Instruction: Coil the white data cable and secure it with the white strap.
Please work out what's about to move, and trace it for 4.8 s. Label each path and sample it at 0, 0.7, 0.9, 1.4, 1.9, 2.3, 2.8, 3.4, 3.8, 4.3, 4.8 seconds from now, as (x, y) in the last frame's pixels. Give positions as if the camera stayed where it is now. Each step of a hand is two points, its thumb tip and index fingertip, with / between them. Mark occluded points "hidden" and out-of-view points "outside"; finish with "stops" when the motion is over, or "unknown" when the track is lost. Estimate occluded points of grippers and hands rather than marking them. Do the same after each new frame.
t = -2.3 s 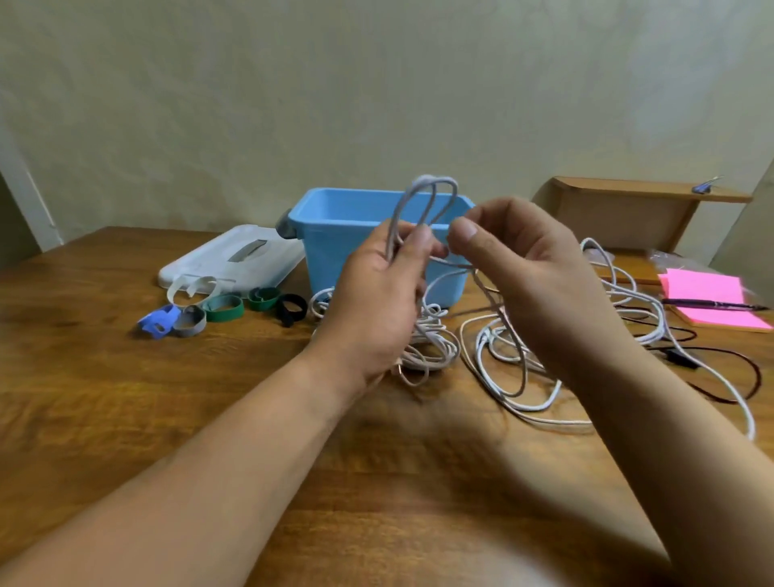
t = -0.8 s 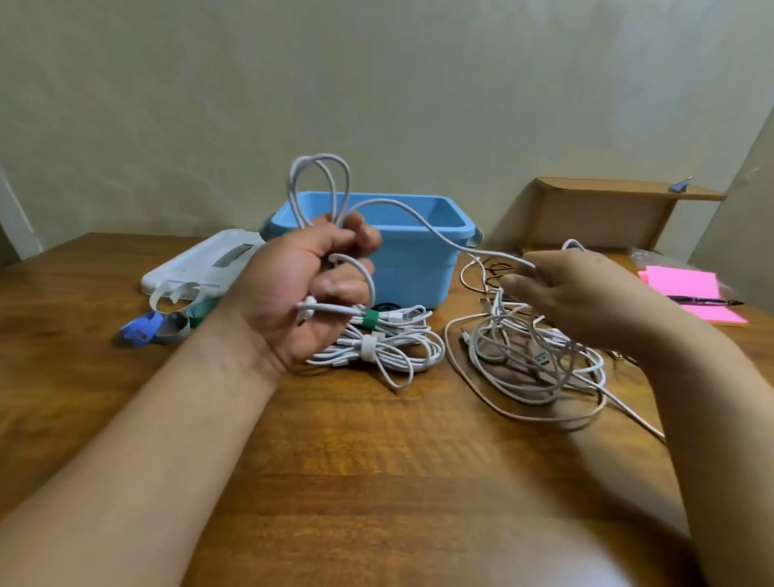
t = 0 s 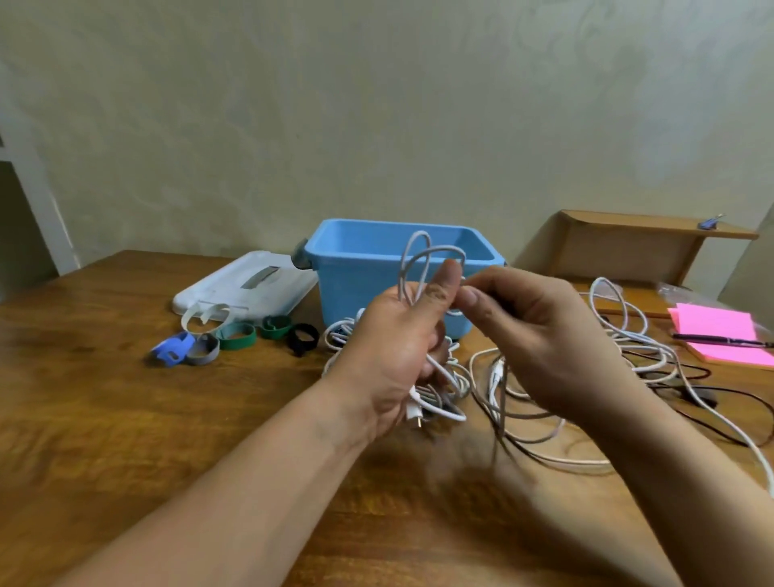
white data cable: (421, 284) (369, 265) (310, 237) (438, 299) (447, 333) (351, 252) (410, 278) (424, 296) (365, 256) (383, 261) (450, 435)
left hand: (454, 263)/(458, 305) (380, 251)/(396, 264) (337, 222)/(337, 251) (459, 287)/(466, 311) (509, 350)/(487, 368) (391, 239)/(360, 274) (443, 271)/(440, 296) (460, 297)/(461, 315) (395, 257)/(396, 287) (409, 257)/(439, 290) (515, 345)/(493, 361)
right hand: (461, 299)/(453, 315) (449, 319)/(452, 316) (486, 342)/(493, 353) (474, 332)/(477, 338) (481, 334)/(518, 318) (515, 355)/(512, 367) (502, 283)/(499, 284) (458, 327)/(454, 334) (485, 326)/(496, 332) (548, 341)/(558, 364) (477, 342)/(453, 270)

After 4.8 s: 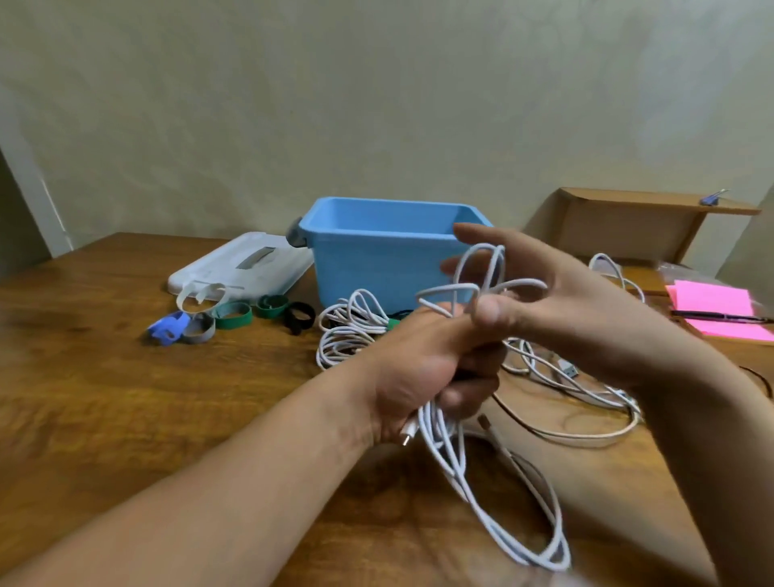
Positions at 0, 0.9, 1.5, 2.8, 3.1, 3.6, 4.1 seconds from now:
white data cable: (445, 405) (467, 328) (330, 230) (443, 300) (425, 265) (388, 239) (317, 220)
left hand: (511, 317)/(489, 333) (478, 257)/(497, 328) (327, 181)/(348, 222) (473, 304)/(496, 311) (456, 261)/(473, 271) (415, 250)/(424, 267) (353, 228)/(356, 237)
right hand: (471, 311)/(449, 242) (469, 236)/(458, 234) (418, 352)/(426, 351) (481, 275)/(494, 292) (505, 244)/(483, 277) (595, 248)/(582, 225) (586, 237)/(572, 218)

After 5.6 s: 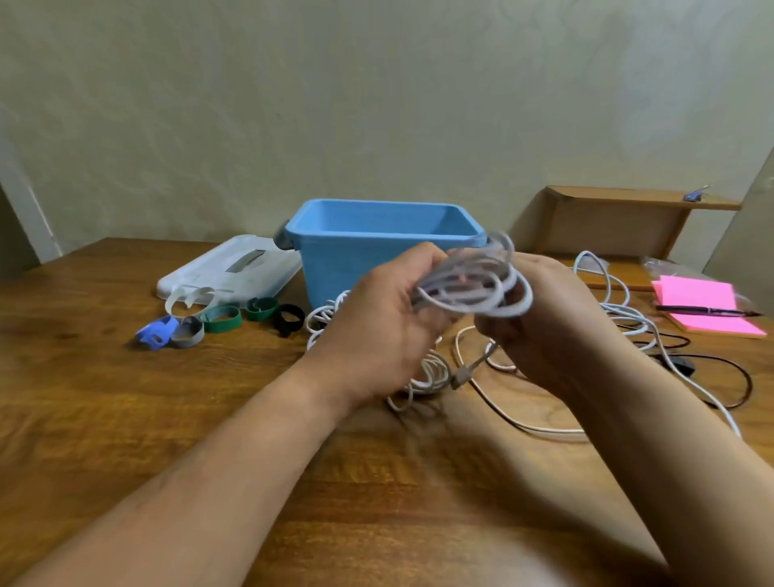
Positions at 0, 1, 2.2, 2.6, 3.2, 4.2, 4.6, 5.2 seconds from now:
white data cable: (466, 284) (434, 277) hidden hidden hidden (24, 214) (85, 199) (128, 226)
white strap: (190, 298) (190, 298) (190, 298) (190, 298) (190, 298) (191, 230) (192, 197) (231, 200)
green strap: (221, 318) (221, 318) (221, 318) (221, 318) (221, 318) (221, 318) (184, 243) (265, 363)
left hand: (481, 297)/(477, 284) (465, 264)/(474, 318) unknown
right hand: (471, 274)/(457, 272) (466, 242)/(469, 270) unknown

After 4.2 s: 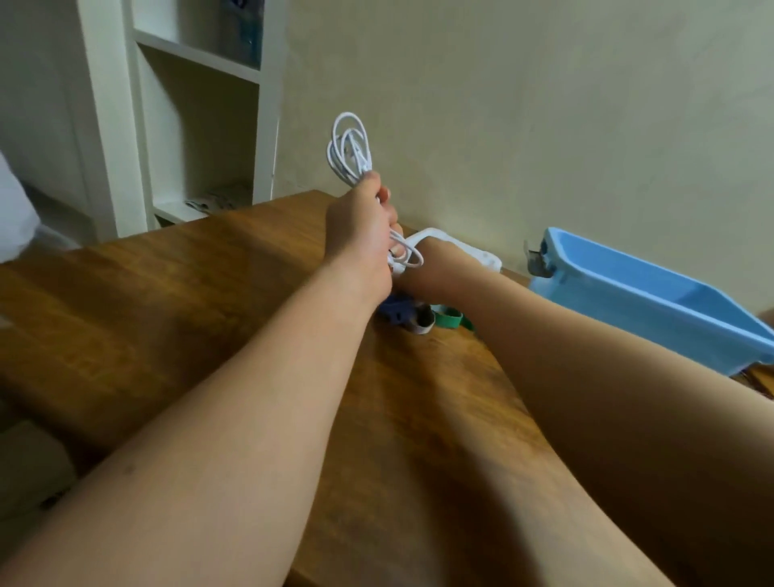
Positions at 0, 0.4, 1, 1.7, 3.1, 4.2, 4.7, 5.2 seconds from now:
white data cable: (360, 172) (426, 176) (464, 216) (610, 271) (611, 285) (611, 274) (611, 286) (655, 303)
white strap: (466, 229) (496, 200) (542, 218) (546, 283) (580, 285) (580, 280) (596, 282) (639, 278)
green strap: (446, 317) (499, 245) (648, 446) stops
left hand: (377, 181)/(388, 204) (441, 190)/(445, 214) (472, 242)/(470, 255) (566, 321)/(593, 323) (589, 269)/(637, 292) (571, 286)/(571, 286) (588, 278)/(592, 298) (621, 281)/(657, 349)
right hand: (387, 278)/(411, 285) (523, 183)/(514, 186) (542, 234)/(537, 243) (573, 293)/(562, 314) (605, 305)/(578, 300) (605, 295)/(593, 301) (613, 292)/(613, 295) (640, 291)/(617, 326)

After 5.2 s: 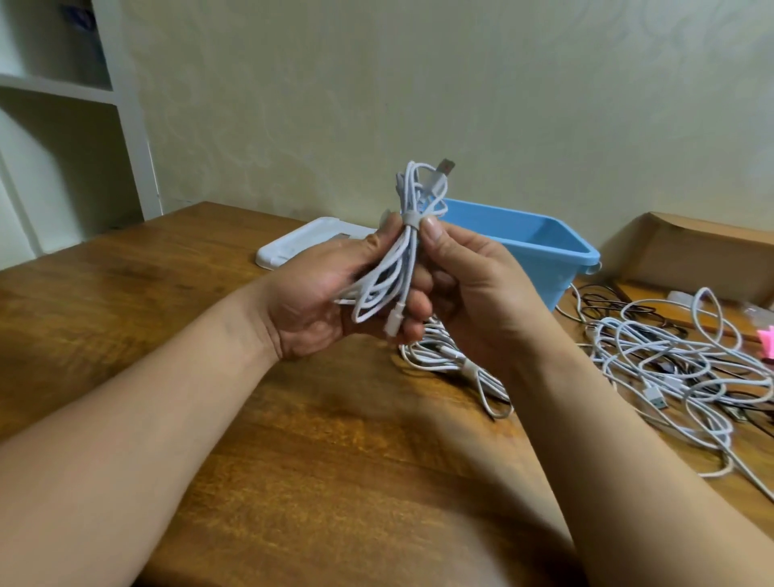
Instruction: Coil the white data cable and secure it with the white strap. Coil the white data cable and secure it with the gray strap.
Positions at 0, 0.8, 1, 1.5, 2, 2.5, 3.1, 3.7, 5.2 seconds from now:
white data cable: (406, 236) (407, 224) (407, 226) (422, 231) (407, 218) (552, 155) (478, 341) (556, 316) (556, 316)
white strap: (412, 219) (398, 228) (406, 221) (423, 229) (407, 213) (544, 150) (466, 331) hidden hidden
white data cable: (659, 359) (659, 359) (659, 359) (659, 359) (659, 359) (659, 359) (659, 359) (659, 359) (626, 302)
left hand: (399, 225)/(435, 276) (387, 234)/(391, 236) (390, 235)/(410, 239) (403, 238)/(439, 258) (412, 244)/(419, 263) (369, 196)/(392, 223) (474, 348)/(467, 295) (560, 347)/(530, 275) (605, 297)/(637, 295)
right hand: (415, 230)/(404, 265) (418, 238)/(408, 246) (420, 234)/(427, 252) (417, 233)/(423, 251) (429, 218)/(399, 237) (524, 151)/(536, 162) (471, 334)/(480, 331) (739, 310)/(722, 311) (699, 285)/(723, 227)

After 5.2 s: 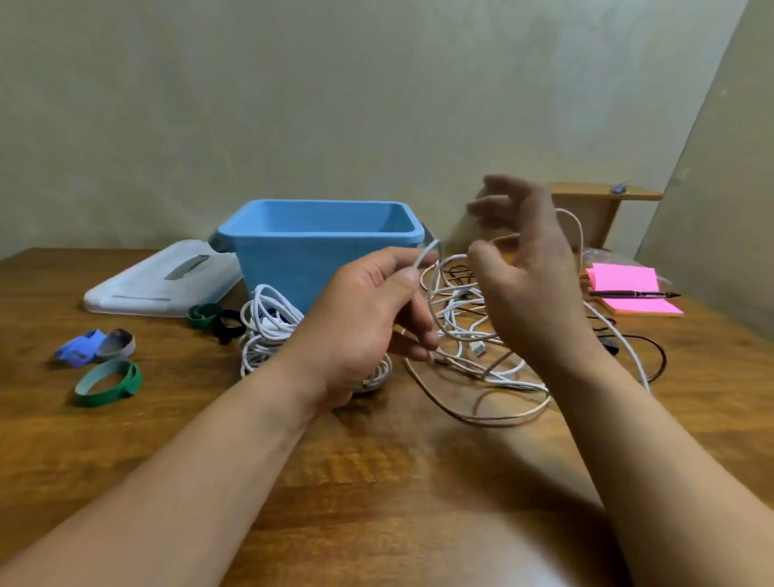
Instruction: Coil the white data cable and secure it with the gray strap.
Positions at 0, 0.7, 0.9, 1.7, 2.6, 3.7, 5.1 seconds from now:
white data cable: (438, 272) (416, 264) (428, 259) (400, 210) (422, 253) (430, 251) (317, 306)
left hand: (406, 272)/(435, 264) (352, 219)/(347, 275) (380, 232)/(406, 280) (372, 233)/(407, 254) (439, 306)/(427, 327) (413, 261)/(391, 316) (286, 193)/(314, 243)
right hand: (480, 245)/(489, 189) (467, 284)/(479, 252) (427, 282)/(428, 290) (415, 260)/(411, 236) (405, 256)/(406, 260) (426, 262)/(445, 269) (431, 314)/(440, 321)

